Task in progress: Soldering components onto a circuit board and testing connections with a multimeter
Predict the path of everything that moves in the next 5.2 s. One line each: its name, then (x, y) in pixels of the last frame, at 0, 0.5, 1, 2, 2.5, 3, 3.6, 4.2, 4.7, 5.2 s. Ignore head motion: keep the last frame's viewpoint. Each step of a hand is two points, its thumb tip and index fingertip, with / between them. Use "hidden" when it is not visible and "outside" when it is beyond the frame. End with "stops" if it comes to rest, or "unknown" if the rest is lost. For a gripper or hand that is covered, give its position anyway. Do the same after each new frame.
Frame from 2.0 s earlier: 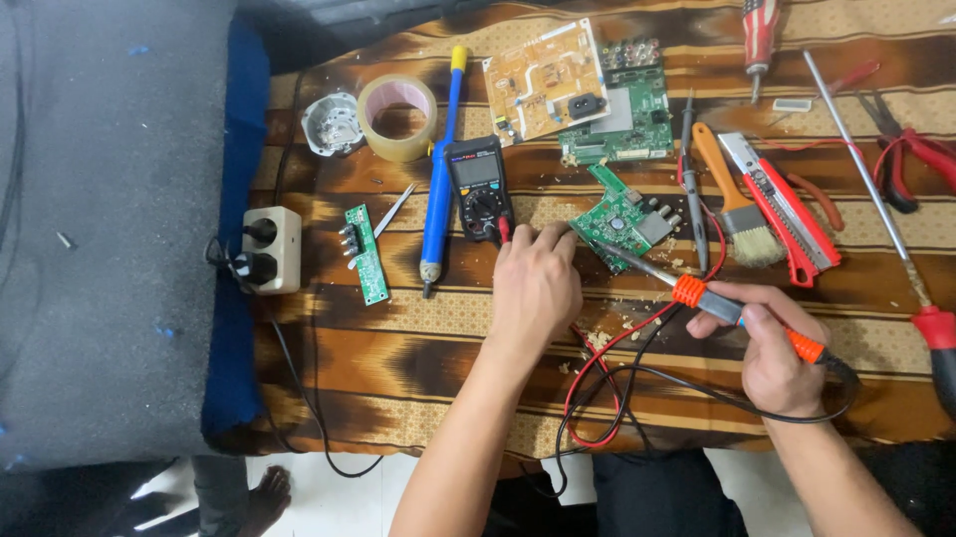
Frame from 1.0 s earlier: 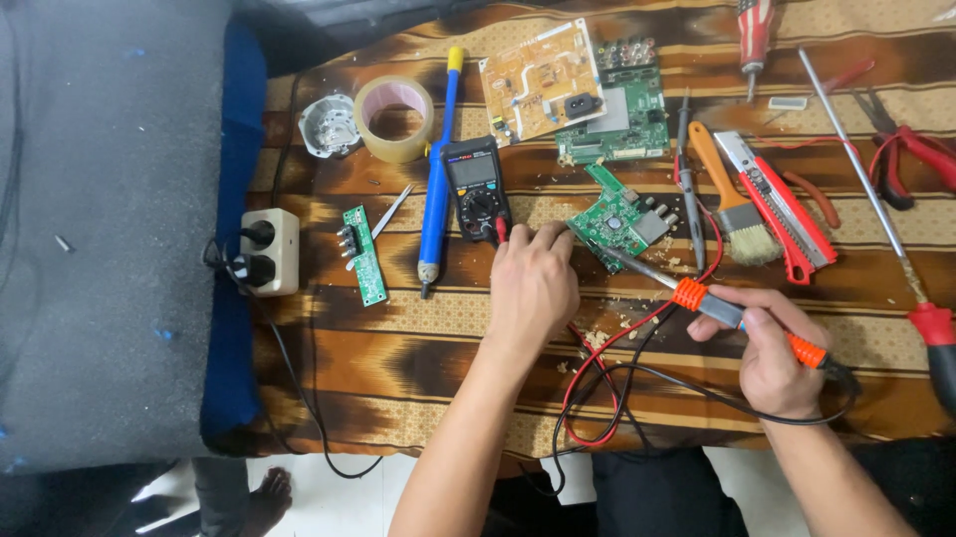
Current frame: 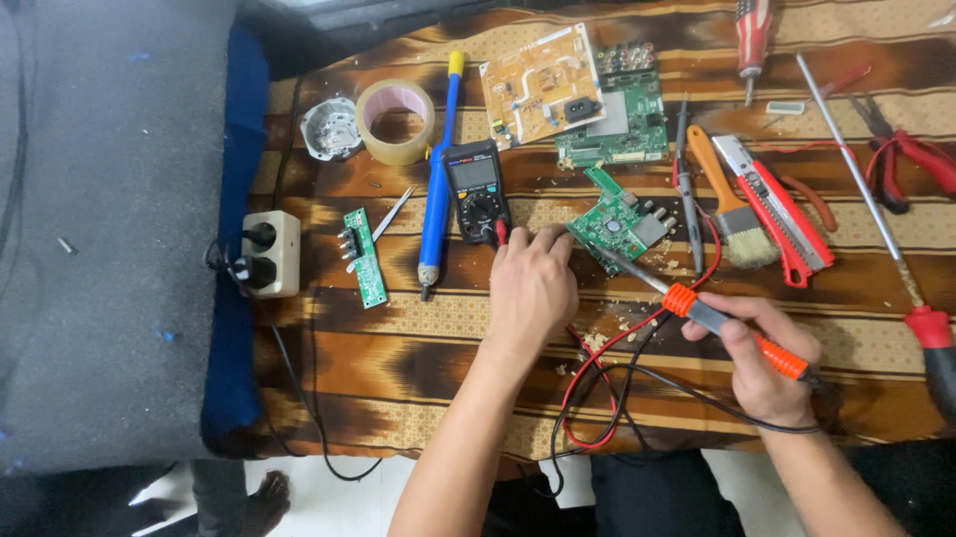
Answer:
left hand: (557, 266)/(567, 237) (426, 226)/(421, 210) (357, 203)/(353, 190) (582, 225)/(557, 214) (544, 262)/(554, 269) (559, 251)/(552, 271) (568, 259)/(558, 268) (567, 261)/(562, 270) (573, 268)/(563, 284) (566, 274)/(560, 274)

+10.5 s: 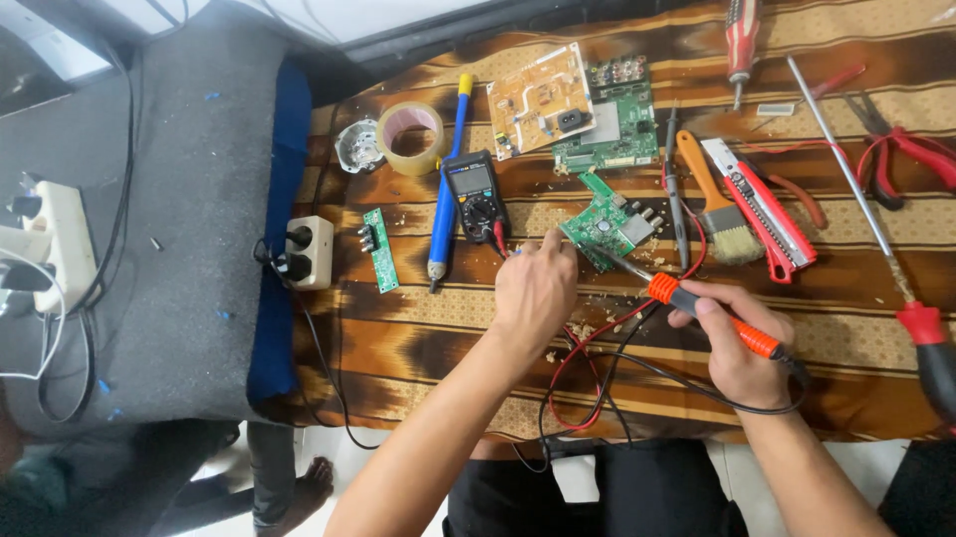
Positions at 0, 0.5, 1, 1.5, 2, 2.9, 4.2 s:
orange and grey soldering iron: (681, 298) (679, 300) (682, 297) (676, 299) (679, 302) (789, 273) (746, 267)
green L-shaped circuit board with silver tuner: (606, 224) (606, 224) (606, 224) (606, 224) (606, 224) (614, 235) (598, 197)
left hand: (560, 264)/(557, 269) (564, 263)/(554, 269) (561, 265)/(558, 266) (562, 262)/(553, 270) (559, 262)/(554, 274) (617, 243)/(623, 209) (584, 214)/(592, 206)
right hand: (707, 300)/(687, 285) (705, 300)/(684, 287) (710, 299)/(690, 286) (703, 302)/(683, 289) (708, 305)/(685, 291) (831, 303)/(808, 268) (776, 283)/(760, 257)

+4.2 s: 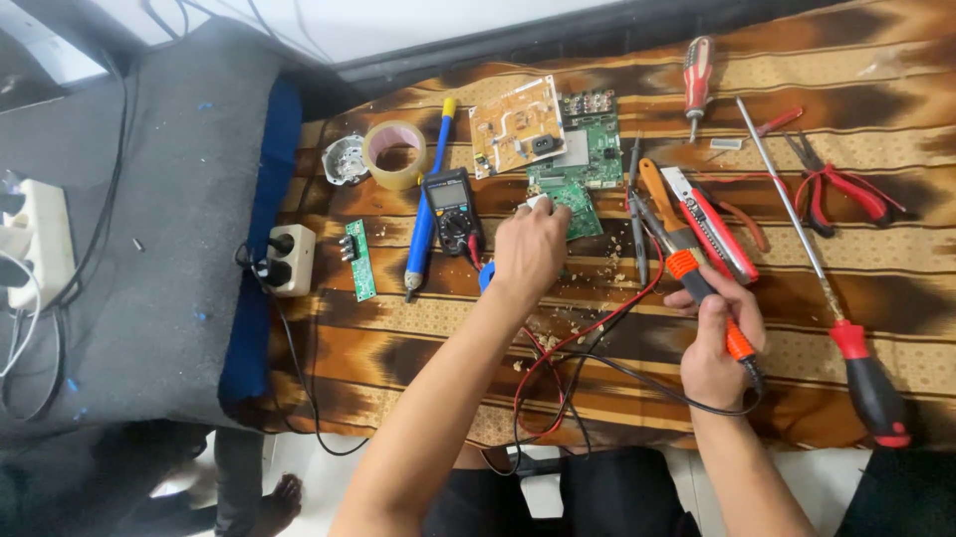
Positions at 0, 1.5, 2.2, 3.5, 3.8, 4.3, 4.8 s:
orange and grey soldering iron: (692, 279) (651, 269) stops
right hand: (716, 293)/(704, 270) (669, 281)/(657, 258) (662, 279)/(652, 259) (662, 278)/(652, 256) (660, 279)/(650, 258) (664, 281)/(652, 260) (668, 280)/(657, 258)

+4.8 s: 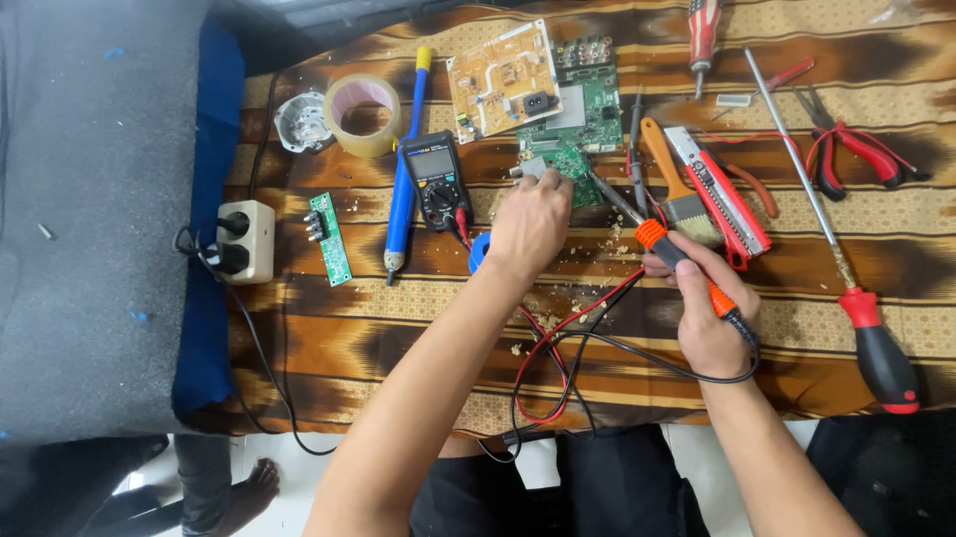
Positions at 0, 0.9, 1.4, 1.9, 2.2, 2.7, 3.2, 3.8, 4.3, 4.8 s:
orange and grey soldering iron: (663, 248) (662, 247) (684, 249) (719, 98) (744, 155) (666, 249) (658, 244) (658, 251) stops
right hand: (683, 260)/(670, 235) (682, 258)/(666, 233) (714, 265)/(692, 237) (730, 106)/(725, 81) (774, 171)/(755, 145) (682, 263)/(670, 236) (676, 256)/(661, 230) (672, 262)/(657, 235) (671, 261)/(655, 236) (676, 268)/(662, 243)

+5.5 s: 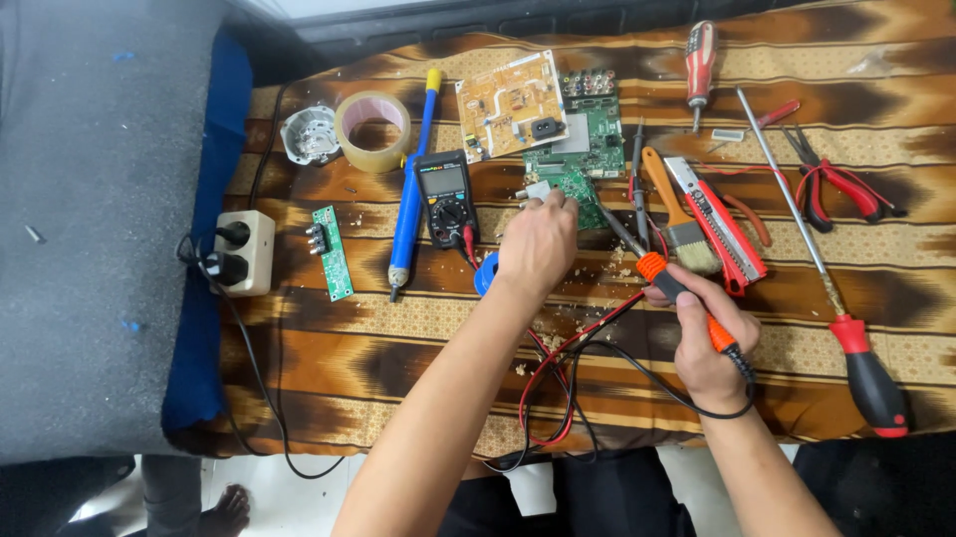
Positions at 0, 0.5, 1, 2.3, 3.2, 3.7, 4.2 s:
orange and grey soldering iron: (663, 280) (660, 271) (657, 274) (633, 284) (636, 278) (646, 277) (653, 272)
left hand: (560, 227)/(564, 217) (559, 226)/(563, 216) (565, 215)/(549, 196) (568, 215)/(551, 194) (569, 214)/(538, 185) (575, 209)/(539, 188) (578, 209)/(539, 186)
right hand: (684, 290)/(667, 268) (677, 282)/(664, 260) (672, 286)/(661, 261) (638, 306)/(637, 278) (650, 290)/(640, 264) (663, 289)/(653, 265) (672, 286)/(661, 257)

